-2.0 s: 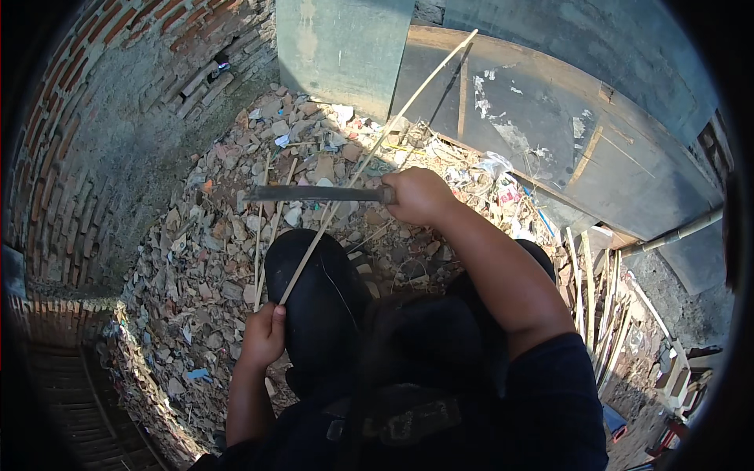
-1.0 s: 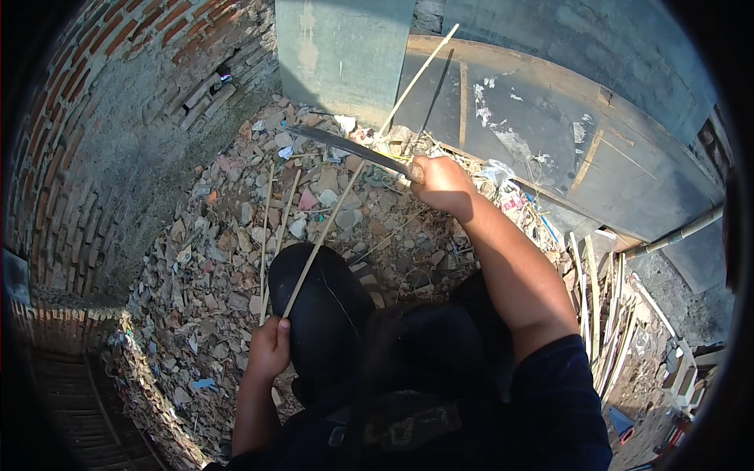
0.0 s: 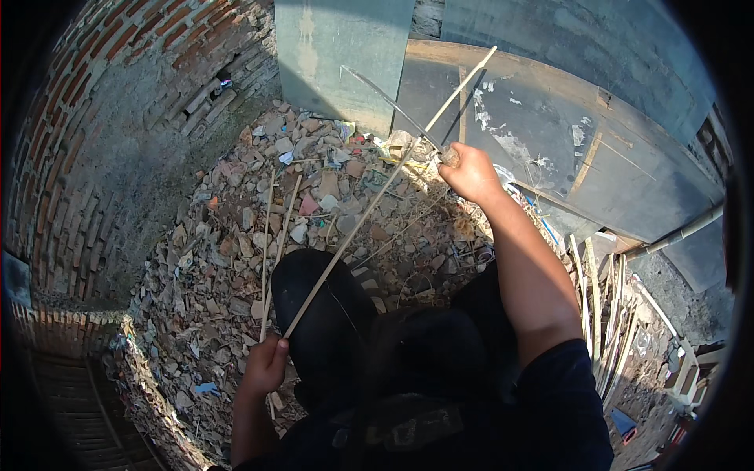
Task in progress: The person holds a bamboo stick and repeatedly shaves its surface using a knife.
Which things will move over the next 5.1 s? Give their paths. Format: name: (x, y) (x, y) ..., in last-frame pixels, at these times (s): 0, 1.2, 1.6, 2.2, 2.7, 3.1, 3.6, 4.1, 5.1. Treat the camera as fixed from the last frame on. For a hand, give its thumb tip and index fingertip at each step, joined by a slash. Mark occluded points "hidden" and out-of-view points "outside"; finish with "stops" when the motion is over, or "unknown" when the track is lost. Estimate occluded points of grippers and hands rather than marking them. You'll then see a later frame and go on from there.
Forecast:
long machete knife: (398, 111) (326, 224) (326, 223) (380, 148) (359, 169) (370, 154) (351, 179) (432, 88) (335, 213)
thin bamboo stick: (375, 200) (357, 215) (356, 215) (367, 213) (360, 211) (362, 211) (360, 217) (362, 197) (339, 210)
right hand: (442, 167)/(448, 153) (400, 223)/(397, 206) (402, 220)/(400, 204) (431, 183)/(432, 172) (425, 203)/(424, 184) (431, 190)/(432, 175) (418, 207)/(416, 192) (445, 154)/(461, 138) (411, 223)/(411, 203)

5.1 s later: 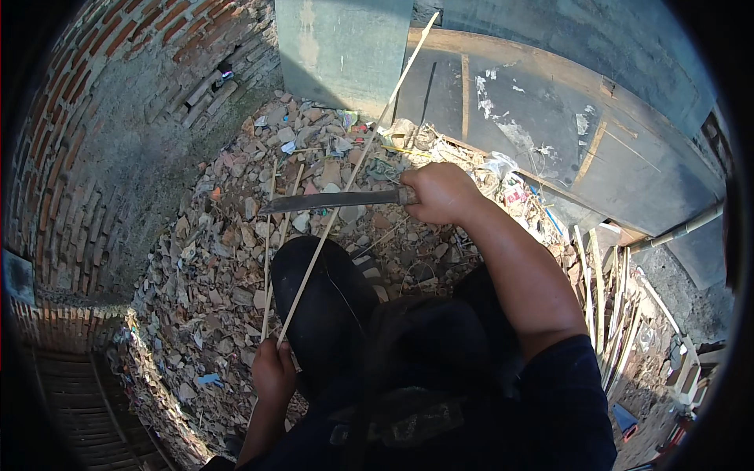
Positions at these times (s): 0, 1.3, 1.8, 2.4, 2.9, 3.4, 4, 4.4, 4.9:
long machete knife: (337, 200) (332, 207) (346, 186) (334, 215) (345, 185) (341, 188) (355, 161) (372, 148) (375, 157)
thin bamboo stick: (342, 198) (342, 226) (346, 231) (348, 232) (350, 225) (351, 223) (343, 226) (346, 228) (366, 225)
left hand: (281, 342)/(278, 345) (284, 340)/(279, 348) (290, 333)/(284, 339) (291, 337)/(282, 339) (292, 328)/(282, 334) (291, 332)/(282, 338) (289, 327)/(280, 333) (288, 326)/(279, 330) (281, 330)/(274, 327)
right hand: (414, 210)/(414, 191) (408, 221)/(402, 202) (408, 215)/(408, 201) (405, 219)/(405, 203) (410, 204)/(409, 191) (413, 206)/(414, 191) (418, 201)/(417, 188) (428, 185)/(429, 173) (443, 182)/(441, 169)

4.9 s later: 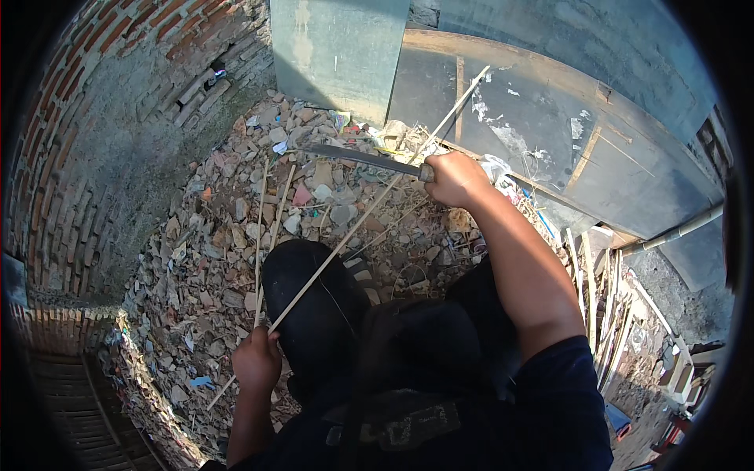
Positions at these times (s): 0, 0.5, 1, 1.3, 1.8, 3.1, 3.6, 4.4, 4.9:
long machete knife: (365, 159) (342, 186) (388, 129) (359, 167) (393, 134) (386, 113) (364, 147) (466, 81) (498, 75)
thin bamboo stick: (356, 227) (326, 223) (335, 222) (340, 220) (348, 223) (373, 208) (361, 212) (359, 228) (255, 211)
left hand: (272, 334)/(265, 332) (243, 353)/(238, 353) (236, 353)/(233, 357) (236, 352)/(235, 358) (221, 361)/(218, 372) (275, 356)/(271, 360) (283, 352)/(281, 361) (276, 351)/(276, 359) (236, 331)/(234, 332)
right hand: (434, 184)/(432, 172) (420, 196)/(416, 180) (448, 171)/(449, 157) (437, 179)/(432, 165) (459, 161)/(454, 143) (446, 162)/(449, 144) (432, 182)/(430, 163) (468, 144)/(473, 144) (484, 131)/(492, 135)

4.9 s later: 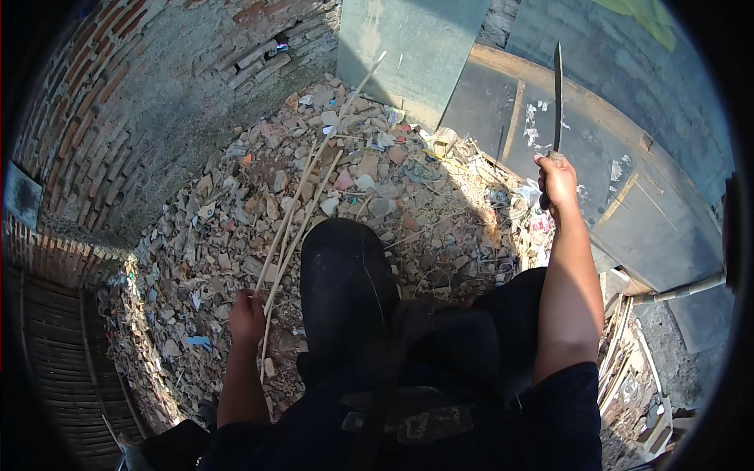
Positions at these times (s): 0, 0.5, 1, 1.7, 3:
long machete knife: (558, 108) (602, 159) (567, 388) (553, 396) (588, 222)
thin bamboo stick: (302, 184) (316, 204) stops
left hand: (255, 297)/(252, 297) (289, 333)/(287, 333) (283, 333)/(289, 337) (271, 327)/(268, 330) (337, 200)/(327, 173)
right hand: (536, 157)/(542, 162) (589, 221)/(595, 224) (549, 394)/(554, 401) (549, 414)/(552, 420) (599, 256)/(599, 246)

